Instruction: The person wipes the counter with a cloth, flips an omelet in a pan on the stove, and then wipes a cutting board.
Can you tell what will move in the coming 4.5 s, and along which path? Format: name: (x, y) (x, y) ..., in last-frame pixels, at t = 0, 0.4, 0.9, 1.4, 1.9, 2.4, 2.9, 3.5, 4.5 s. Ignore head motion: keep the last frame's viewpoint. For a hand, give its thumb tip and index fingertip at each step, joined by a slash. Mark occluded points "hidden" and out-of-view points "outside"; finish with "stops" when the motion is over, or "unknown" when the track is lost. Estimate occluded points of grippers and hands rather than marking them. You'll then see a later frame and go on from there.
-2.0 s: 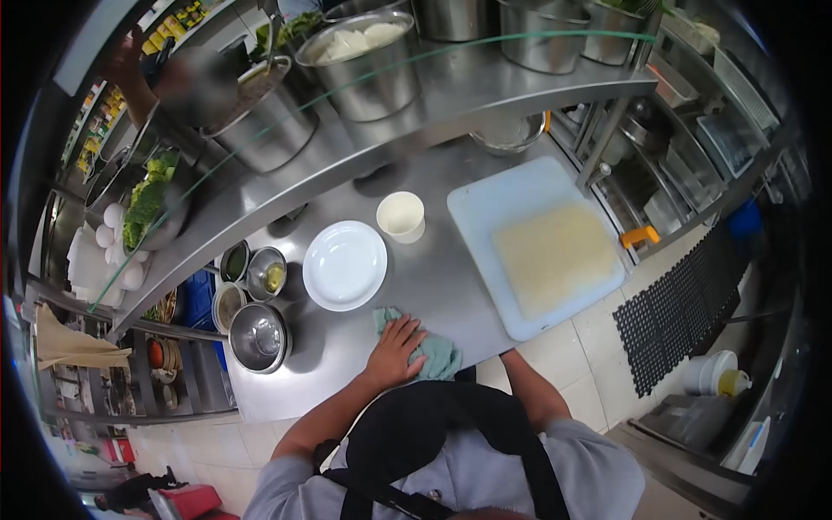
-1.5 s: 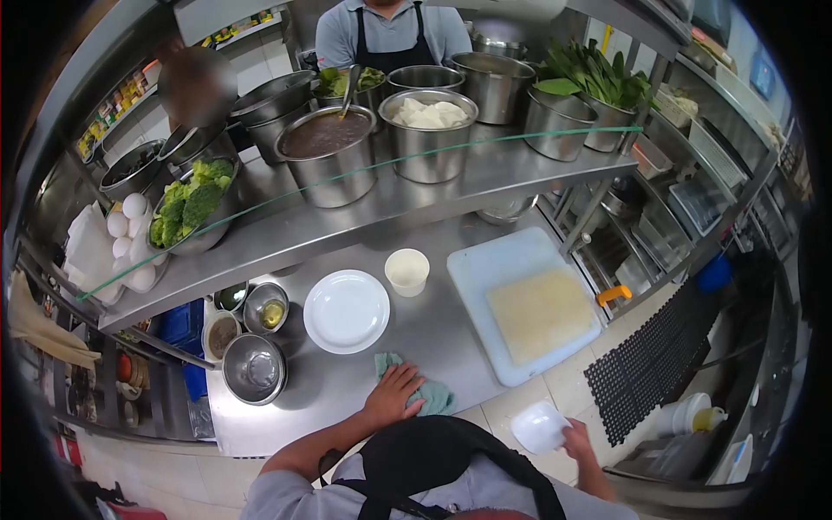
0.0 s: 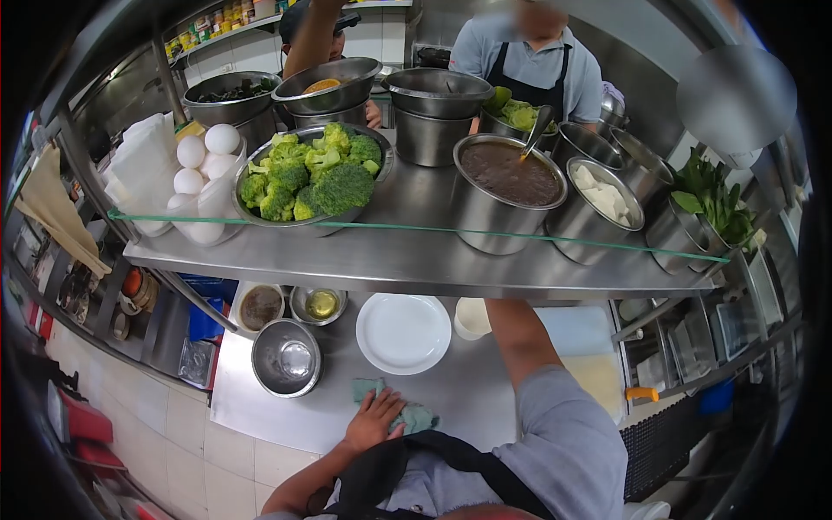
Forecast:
green cloth: (402, 408) (401, 412) (403, 413) (410, 415) (413, 414) (407, 415) (396, 415) (396, 415) (449, 400)
stack of steel mixing bowls: (286, 357) (286, 357) (286, 357) (286, 357) (286, 357) (286, 357) (282, 365) (254, 369) (250, 368)
left hand: (403, 425)/(402, 402) (404, 425)/(404, 402) (404, 426)/(403, 403) (401, 425)/(399, 402) (399, 429)/(396, 405) (383, 424)/(385, 410) (254, 362)/(245, 354) (235, 379)/(228, 367) (451, 401)/(456, 389)
right hand: (483, 264)/(486, 256) (471, 264)/(474, 257) (469, 252)/(472, 246) (444, 262)/(445, 251) (351, 256)/(356, 246) (348, 270)/(351, 264) (425, 283)/(443, 254) (506, 295)/(510, 300) (469, 399)/(462, 388)

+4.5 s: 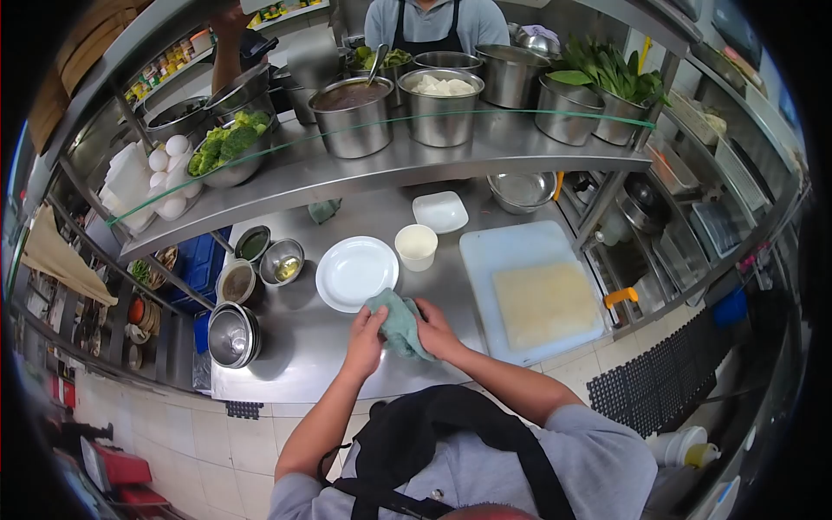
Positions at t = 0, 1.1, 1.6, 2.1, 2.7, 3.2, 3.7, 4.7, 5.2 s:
green cloth: (399, 324) (424, 337) (437, 340) stops
small frying pan with wooden handle: hidden hidden hidden hidden (489, 70) (489, 70) (489, 70) (490, 54) (487, 46)
omelet: hidden hidden hidden hidden (491, 68) (491, 68) (491, 68) (490, 52) (487, 44)
left hand: (381, 310)/(389, 301) (318, 381)/(315, 367) (457, 331)/(463, 318) (632, 175)/(624, 171) (598, 172)/(601, 180) (599, 187)/(605, 197) (608, 249)/(610, 255) (476, 114)/(474, 118) (456, 117)/(455, 120)
right hand: (407, 312)/(403, 305) (404, 349)/(413, 324) (507, 392)/(499, 380) (632, 380)/(630, 379) (643, 287)/(644, 289) (586, 183)/(589, 185) (556, 159)/(557, 163) (499, 78)/(499, 78) (498, 73)/(498, 74)

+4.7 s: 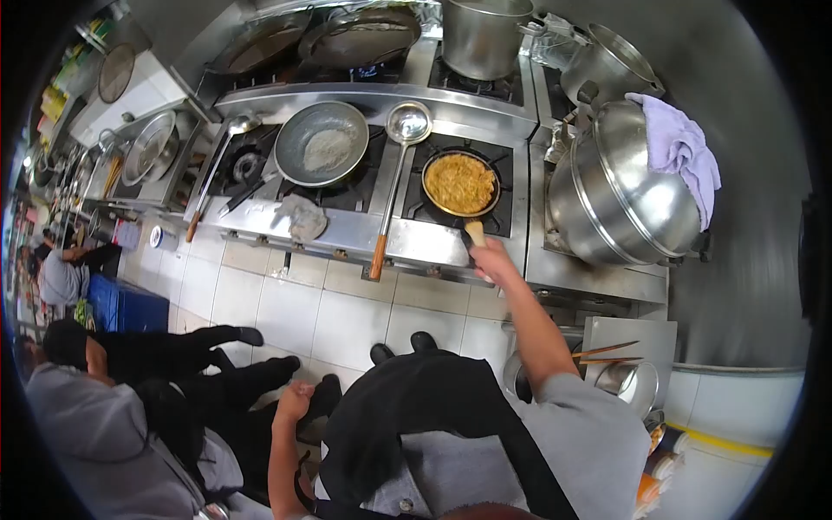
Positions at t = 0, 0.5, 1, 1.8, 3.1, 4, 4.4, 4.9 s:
small frying pan with wooden handle: (460, 186) (455, 176) (443, 163) outside (438, 161) (457, 185) (461, 196) (461, 196)
omelet: (460, 183) (455, 173) (441, 159) outside (437, 159) (456, 187) (460, 201) (460, 201)
left hand: (310, 388)/(308, 390) (297, 347)/(296, 349) (298, 361)/(298, 365) (320, 373)/(325, 376) (300, 359)/(302, 362) (404, 347)/(399, 336) unknown
right hand: (468, 247)/(469, 245) (465, 245)/(466, 243) (440, 228)/(443, 229) (334, 16)/(339, 13) (440, 236)/(442, 234) (455, 252)/(458, 252) (374, 413)/(378, 405) (380, 463)/(385, 455)

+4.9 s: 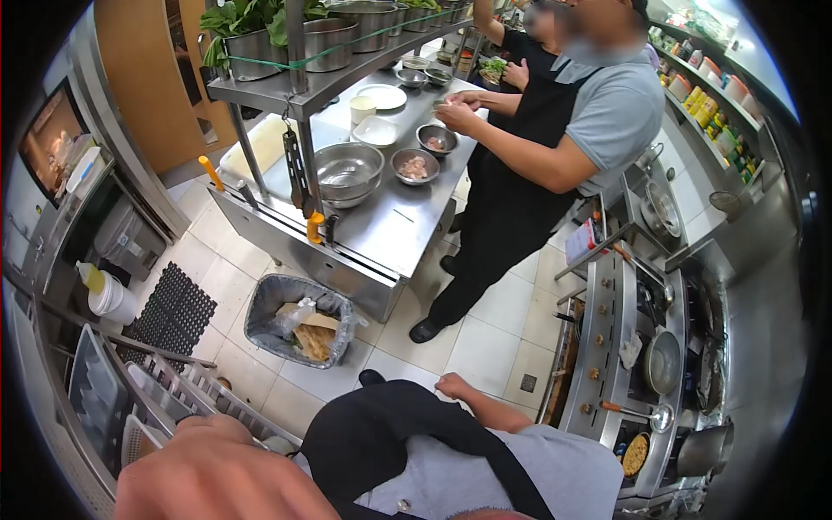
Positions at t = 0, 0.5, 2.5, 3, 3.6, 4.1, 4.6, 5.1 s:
right hand: (434, 386)/(443, 393) (403, 342)/(408, 350) (353, 423)/(366, 411) (556, 475)/(567, 487) (554, 468)/(564, 476) (534, 469)/(545, 477) (331, 420)/(339, 425) (342, 399)/(346, 404)

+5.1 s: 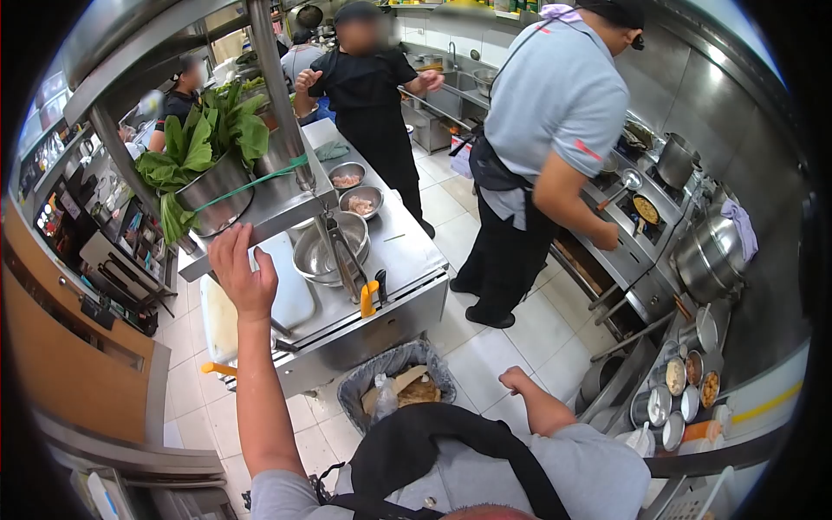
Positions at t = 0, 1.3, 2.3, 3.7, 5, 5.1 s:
left hand: (255, 252)/(249, 226) (255, 252)/(248, 227) (246, 244)/(243, 224) (513, 228)/(515, 216) (546, 294)/(538, 298) (543, 295)/(536, 301)
right hand: (498, 380)/(501, 382) (495, 399)/(497, 400) (526, 370)/(525, 367) (579, 302)/(577, 308) (656, 231)/(655, 231) (656, 229)/(654, 229)

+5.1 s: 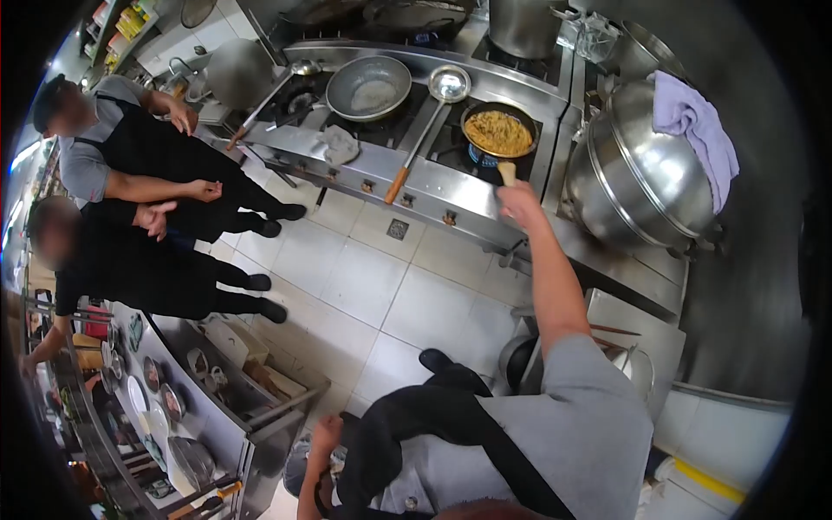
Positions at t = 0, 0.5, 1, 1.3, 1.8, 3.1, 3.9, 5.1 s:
left hand: (341, 417)/(340, 421) (351, 431)/(347, 430) (344, 406)/(342, 399) (356, 447)/(355, 442) (237, 325)/(237, 309) outside outside outside
right hand: (506, 194)/(504, 192) (490, 192)/(496, 189) (299, 195)/(303, 160) (354, 175)/(350, 167) (467, 151)/(476, 130) (407, 432)/(413, 424) (365, 451)/(371, 444) (294, 519)/(297, 519)

